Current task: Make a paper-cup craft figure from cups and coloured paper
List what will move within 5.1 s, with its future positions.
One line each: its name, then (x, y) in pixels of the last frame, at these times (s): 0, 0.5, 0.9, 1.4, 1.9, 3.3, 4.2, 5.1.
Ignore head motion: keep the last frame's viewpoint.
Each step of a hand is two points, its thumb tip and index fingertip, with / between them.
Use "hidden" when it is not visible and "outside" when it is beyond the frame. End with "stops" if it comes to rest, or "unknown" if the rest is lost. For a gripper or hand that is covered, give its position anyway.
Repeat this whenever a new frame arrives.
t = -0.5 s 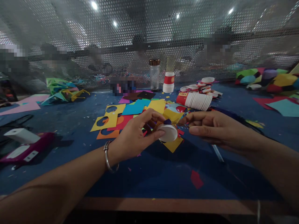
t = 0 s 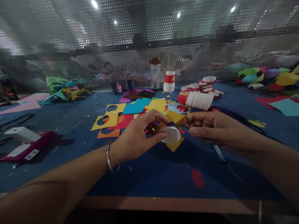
yellow paper piece: (175, 117) (176, 119) (174, 119) (175, 120) (176, 121) (180, 117) stops
left hand: (167, 134)/(169, 125) (170, 137)/(170, 126) (172, 143)/(165, 124) (172, 141)/(164, 132) (171, 142)/(164, 135) (168, 135)/(160, 124) (167, 134)/(164, 124) (166, 129)/(158, 112)
right hand: (184, 130)/(181, 130) (184, 133)/(180, 133) (183, 130)/(181, 131) (183, 131)/(182, 133) (183, 133)/(181, 132) (185, 128)/(180, 126) (185, 127)/(177, 124) (185, 128)/(180, 126)

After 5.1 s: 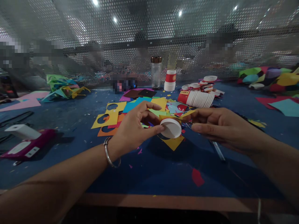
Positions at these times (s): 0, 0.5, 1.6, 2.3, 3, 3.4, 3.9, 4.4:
yellow paper piece: (183, 115) (184, 116) (187, 116) (186, 117) (186, 117) (187, 117) (188, 115) (190, 115)
left hand: (167, 128)/(159, 110) (168, 129)/(161, 110) (166, 129)/(159, 102) (168, 127)/(160, 102) (169, 130)/(162, 103) (169, 131)/(165, 104) (168, 131)/(160, 105) (167, 131)/(159, 102)
right hand: (187, 127)/(180, 125) (185, 126)/(180, 125) (185, 133)/(186, 132) (184, 129)/(179, 126) (184, 130)/(178, 127) (184, 130)/(181, 129) (184, 130)/(183, 129) (185, 129)/(184, 129)

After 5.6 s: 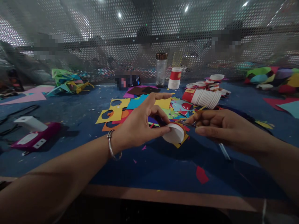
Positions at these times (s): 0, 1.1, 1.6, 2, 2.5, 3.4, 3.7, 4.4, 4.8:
paper cup base with yellow disc: (174, 133) (171, 133) (172, 134) (174, 134) (174, 136) (169, 121) (167, 134) (164, 144) (163, 144)
red-handled scissors: (192, 124) (191, 124) (192, 126) (190, 126) (191, 125) (190, 123) (187, 126) stops
left hand: (172, 130)/(171, 99) (171, 128)/(165, 104) (174, 129)/(168, 102) (175, 131)/(173, 105) (175, 132)/(172, 106) (166, 115)/(164, 107) (169, 125)/(166, 118) (170, 136)/(165, 127) (167, 159)/(164, 138)
right hand: (190, 129)/(183, 126) (189, 129)/(185, 127) (188, 130)/(186, 127) (189, 134)/(189, 130) (188, 132)/(184, 129) (182, 127)/(182, 124) (185, 129)/(183, 125) (189, 130)/(186, 123) (189, 128)/(187, 123)

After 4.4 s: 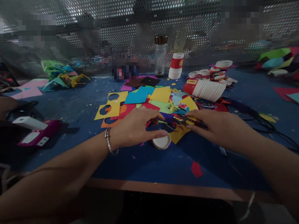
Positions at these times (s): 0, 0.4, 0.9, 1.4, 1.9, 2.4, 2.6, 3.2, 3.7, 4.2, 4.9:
paper cup base with yellow disc: (162, 140) (161, 139) (165, 125) (169, 126) (166, 123) (165, 124) (165, 124) (165, 127) (166, 138) (163, 140) (163, 140)
red-handled scissors: (186, 123) (186, 122) (186, 127) (186, 129) (185, 127) (184, 127) (184, 128) (185, 128) (185, 131) (193, 127) (188, 123)
left hand: (167, 133)/(163, 123) (164, 154)/(162, 134) (168, 136)/(165, 119) (170, 136)/(167, 119) (164, 130)/(165, 117) (164, 132)/(165, 116) (165, 133)/(165, 117) (159, 130)/(166, 119) (157, 139)/(162, 139) (148, 108)/(148, 107) (156, 134)/(154, 119)
right hand: (188, 125)/(185, 117) (188, 124)/(186, 117) (179, 129)/(181, 133) (178, 132)/(183, 137) (179, 130)/(185, 138) (178, 131)/(184, 137) (178, 132)/(185, 138) (181, 131)/(183, 136) (182, 138)/(182, 140) (197, 113)/(198, 117) (190, 130)/(195, 128)

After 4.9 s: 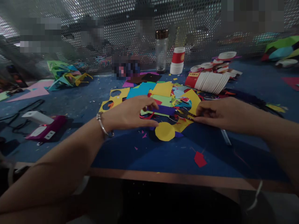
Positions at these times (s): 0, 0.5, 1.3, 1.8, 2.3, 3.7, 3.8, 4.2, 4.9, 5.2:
paper cup base with yellow disc: (165, 131) (160, 136) stops
red-handled scissors: (191, 116) (194, 111) (196, 117) (196, 114) (202, 108) (200, 106) (201, 105) (205, 100) (204, 106) (203, 107)
yellow paper piece: (193, 101) (193, 101) (193, 101) (193, 101) (193, 101) (193, 101) (193, 101) (193, 101) (184, 99) (185, 97)
small red paper scrap: (200, 160) (200, 160) (200, 160) (200, 160) (200, 160) (203, 162) (203, 162) (197, 151) (188, 135) (188, 135)
dark purple paper strip: (164, 110) (164, 110) (170, 110) (169, 103) (167, 101) (167, 101) (167, 101) (167, 101) (168, 103) (162, 93)
left hand: (158, 126)/(156, 112) (167, 147)/(175, 125) (158, 114)/(162, 111) (158, 108)/(163, 102) (166, 117)/(171, 117) (204, 167)/(197, 155) (203, 166)/(196, 157) (196, 142)/(194, 141) (173, 107)/(177, 94) (160, 93)/(163, 87)
right hand: (193, 122)/(199, 120) (199, 117)/(203, 119) (200, 112)/(199, 112) (201, 106)/(202, 107) (209, 98)/(212, 100) (206, 98)/(208, 100) (206, 98)/(209, 99) (212, 94)/(216, 96) (207, 97)/(209, 99) (204, 101)/(205, 101)

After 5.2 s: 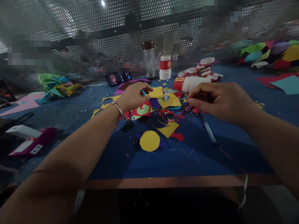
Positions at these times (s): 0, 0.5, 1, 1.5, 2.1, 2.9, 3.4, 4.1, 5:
red-handled scissors: (187, 108) (188, 108) (188, 107) (186, 109) (186, 108) (188, 119) (188, 121) (186, 115) (186, 115)
left hand: (150, 98)/(152, 92) (158, 112)/(156, 112) (158, 110)/(159, 107) (147, 119)/(149, 112) (140, 121)/(139, 121) (153, 116)/(150, 114) (167, 135)/(160, 128) (167, 133)/(165, 121) (158, 124)/(155, 118)
right hand: (187, 102)/(189, 102) (189, 98)/(194, 102) (188, 99)/(192, 102) (187, 102)/(190, 104) (187, 102)/(190, 104) (183, 111)/(188, 115) (184, 112)/(187, 115) (184, 105)/(185, 108) (180, 108)/(183, 112)

